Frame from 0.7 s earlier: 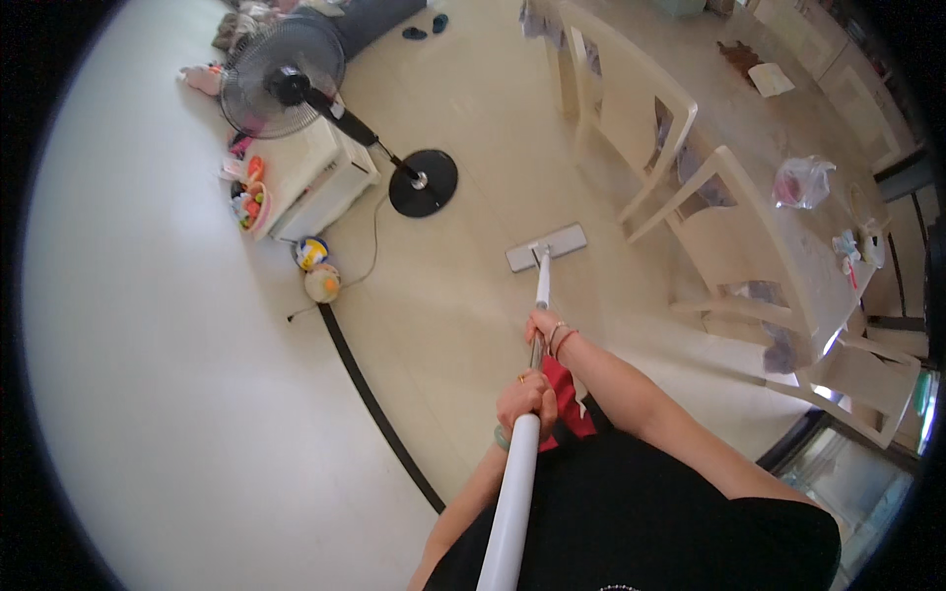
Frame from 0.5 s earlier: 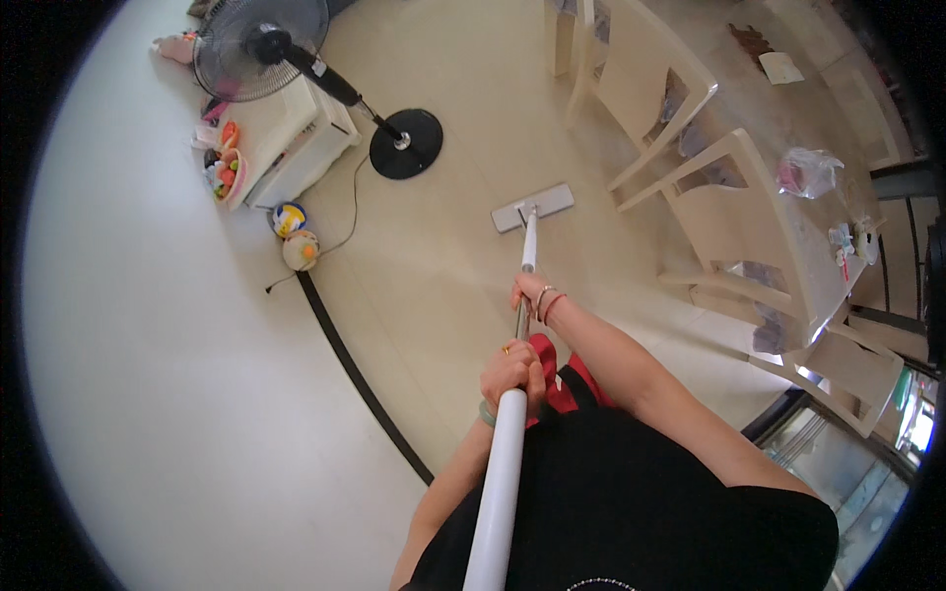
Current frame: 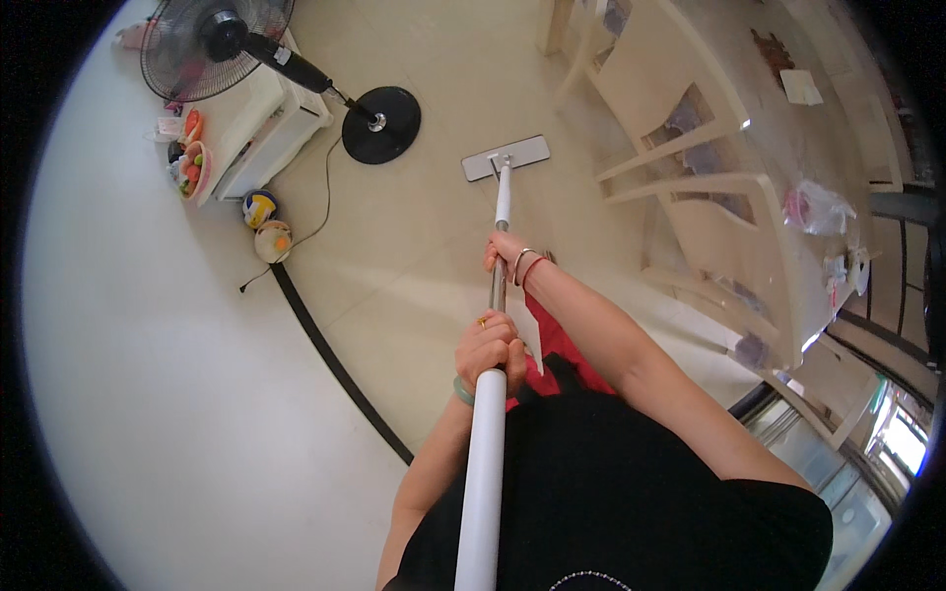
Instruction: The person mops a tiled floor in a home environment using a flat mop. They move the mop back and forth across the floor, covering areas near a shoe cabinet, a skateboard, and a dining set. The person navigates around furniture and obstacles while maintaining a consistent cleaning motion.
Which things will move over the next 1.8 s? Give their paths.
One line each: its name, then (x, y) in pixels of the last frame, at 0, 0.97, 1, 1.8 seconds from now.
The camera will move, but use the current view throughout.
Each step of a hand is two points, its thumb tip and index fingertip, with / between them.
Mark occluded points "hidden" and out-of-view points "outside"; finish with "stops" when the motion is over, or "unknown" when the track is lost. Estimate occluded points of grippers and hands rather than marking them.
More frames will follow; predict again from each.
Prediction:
white flat mop: (501, 229) (465, 63) (462, 58) outside
left hand: (513, 337)/(497, 362) (464, 50)/(441, 59) (458, 42)/(435, 51) outside
right hand: (486, 241)/(483, 246) (460, 103)/(460, 104) (458, 98)/(458, 99) (439, 17)/(444, 18)

